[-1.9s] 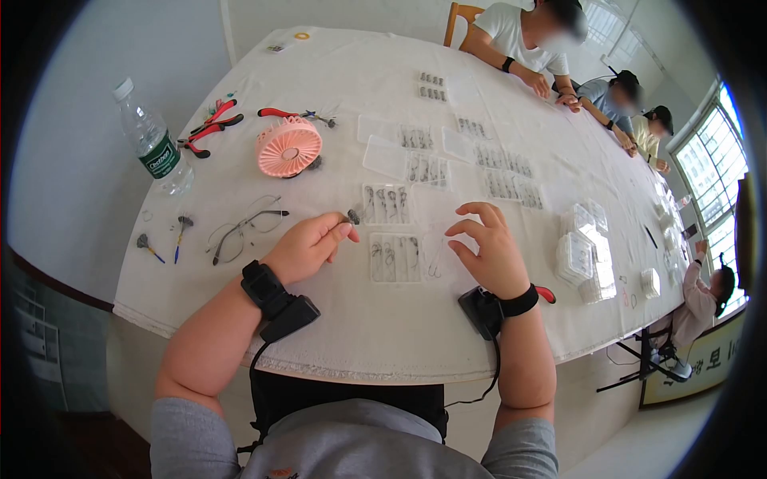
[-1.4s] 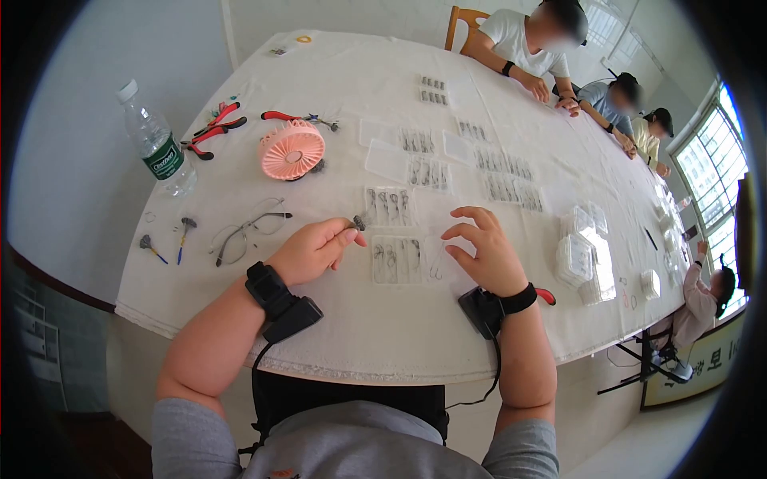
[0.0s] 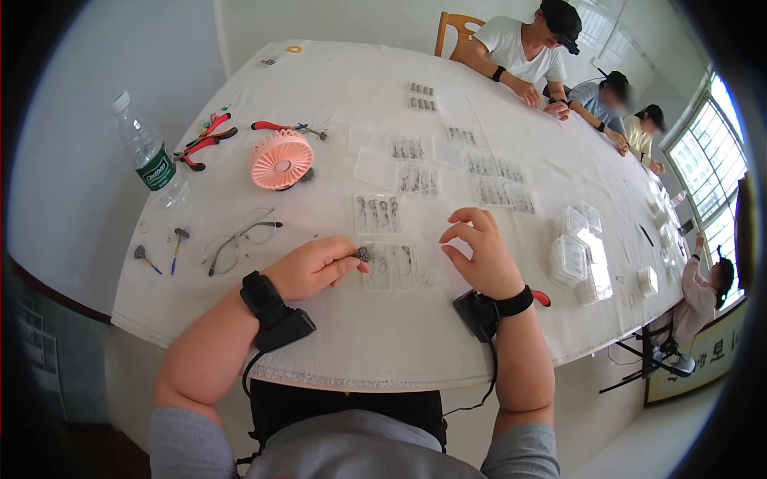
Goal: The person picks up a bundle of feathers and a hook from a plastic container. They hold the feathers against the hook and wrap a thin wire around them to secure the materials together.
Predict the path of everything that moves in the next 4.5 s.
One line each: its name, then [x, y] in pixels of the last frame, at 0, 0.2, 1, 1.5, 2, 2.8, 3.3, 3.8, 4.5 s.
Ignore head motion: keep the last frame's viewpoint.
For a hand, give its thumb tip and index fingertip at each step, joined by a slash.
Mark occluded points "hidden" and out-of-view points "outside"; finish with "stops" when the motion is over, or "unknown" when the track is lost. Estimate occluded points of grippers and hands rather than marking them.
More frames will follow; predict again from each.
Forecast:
bundle of dark gray hooks: [363, 254] [363, 254] [362, 249] [362, 248] [361, 248] [356, 232] [370, 226] [392, 253] [395, 255]
small thin metal hook: hidden hidden hidden hidden hidden [435, 257] [434, 253] [423, 255] [418, 256]
left hand: [354, 260]/[358, 265] [354, 263]/[359, 265] [355, 258]/[356, 269] [354, 258]/[361, 268] [355, 259]/[360, 267] [358, 245]/[364, 246] [390, 236]/[390, 241] [412, 281]/[406, 257] [410, 275]/[402, 262]
right hand: [451, 251]/[450, 245] [451, 252]/[452, 245] [444, 259]/[441, 251] [440, 261]/[439, 252] [441, 259]/[443, 254] [453, 251]/[454, 247] [449, 251]/[456, 242] [439, 256]/[447, 248] [434, 257]/[441, 248]

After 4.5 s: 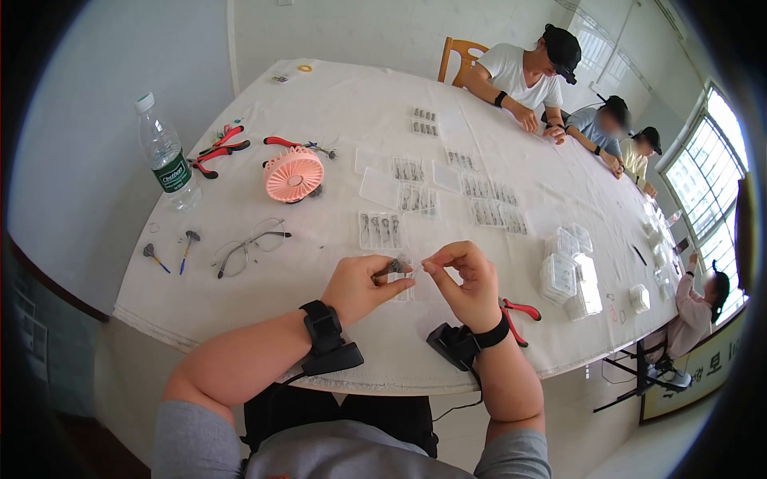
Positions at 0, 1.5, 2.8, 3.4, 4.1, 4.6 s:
bundle of dark gray hooks: [395, 266] [398, 266] [372, 246] stops
small thin metal hook: [417, 266] [415, 265] [398, 261] stops
left hand: [409, 284]/[402, 273] [408, 279]/[393, 279] [394, 253]/[390, 260] stops
right hand: [432, 267]/[437, 260] [424, 267]/[429, 255] [402, 271]/[401, 266] [406, 267]/[405, 266] [413, 264]/[415, 261] [416, 265]/[417, 260]

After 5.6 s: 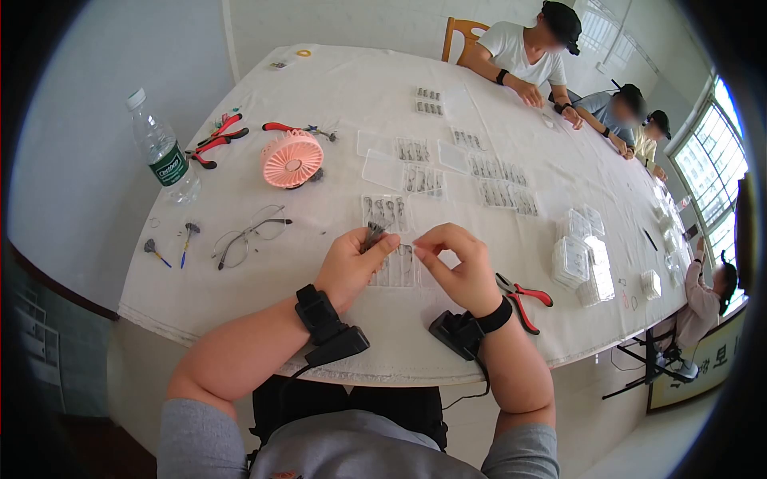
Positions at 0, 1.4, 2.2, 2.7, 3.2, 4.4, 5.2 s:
right hand: [421, 254]/[422, 246] [412, 254]/[411, 249] [403, 264]/[401, 260] [404, 262]/[404, 258] [414, 256]/[418, 252] [422, 257]/[421, 248] [412, 251]/[413, 249]

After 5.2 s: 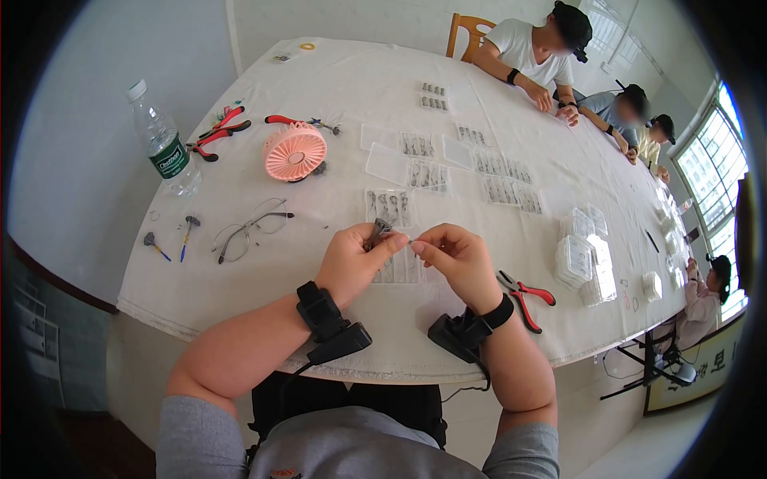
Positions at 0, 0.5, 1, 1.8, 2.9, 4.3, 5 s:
bundle of dark gray hooks: [381, 228] [384, 230] [384, 230] [381, 229] [387, 233] [385, 230] [391, 240]

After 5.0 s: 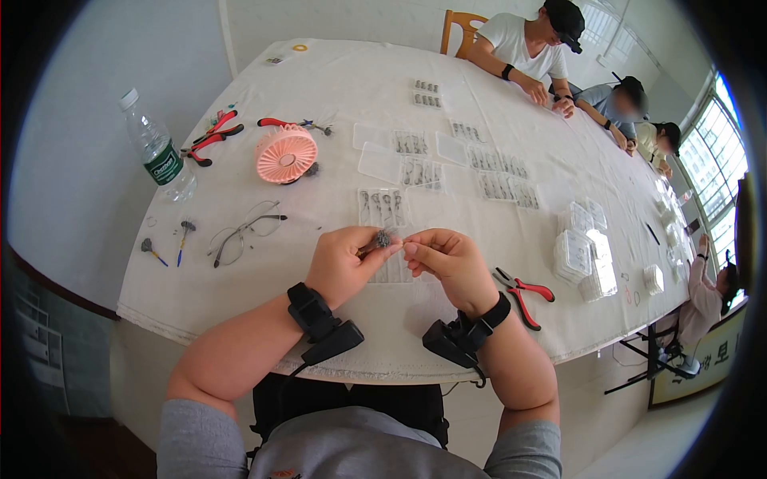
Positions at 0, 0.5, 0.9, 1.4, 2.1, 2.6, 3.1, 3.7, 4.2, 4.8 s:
bundle of dark gray hooks: [382, 239] [382, 238] [382, 238] [383, 241] [375, 232] [375, 233] [376, 234] [375, 231] [366, 224] [361, 222]
left hand: [393, 248]/[381, 246] [391, 247]/[387, 241] [392, 246]/[385, 239] [392, 248]/[387, 240] [394, 252]/[389, 242] [392, 250]/[386, 244] [390, 252]/[386, 245] [392, 252]/[386, 247] [384, 240]/[378, 238] [382, 235]/[377, 237]

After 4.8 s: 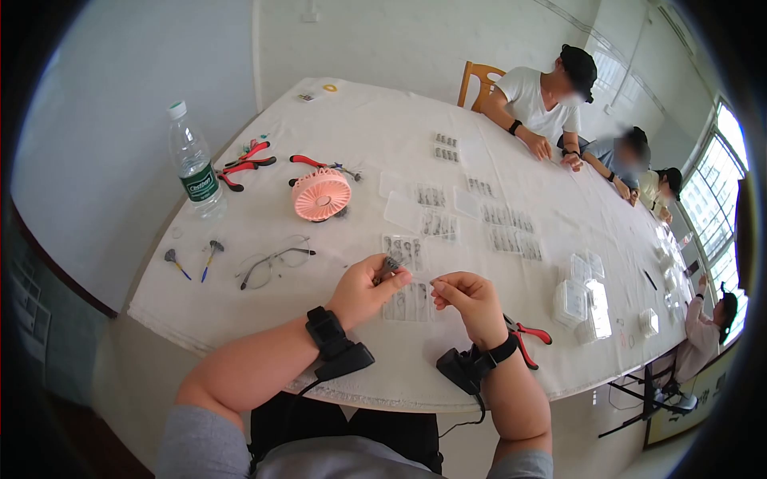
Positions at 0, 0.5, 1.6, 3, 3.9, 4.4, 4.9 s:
left hand: [408, 278]/[402, 278] [396, 261]/[396, 281] [394, 267]/[394, 288] [395, 269]/[402, 283] unknown
right hand: [439, 284]/[434, 286] [447, 280]/[441, 280] [447, 282]/[440, 280] [444, 287]/[440, 283] [430, 304]/[431, 304] stops

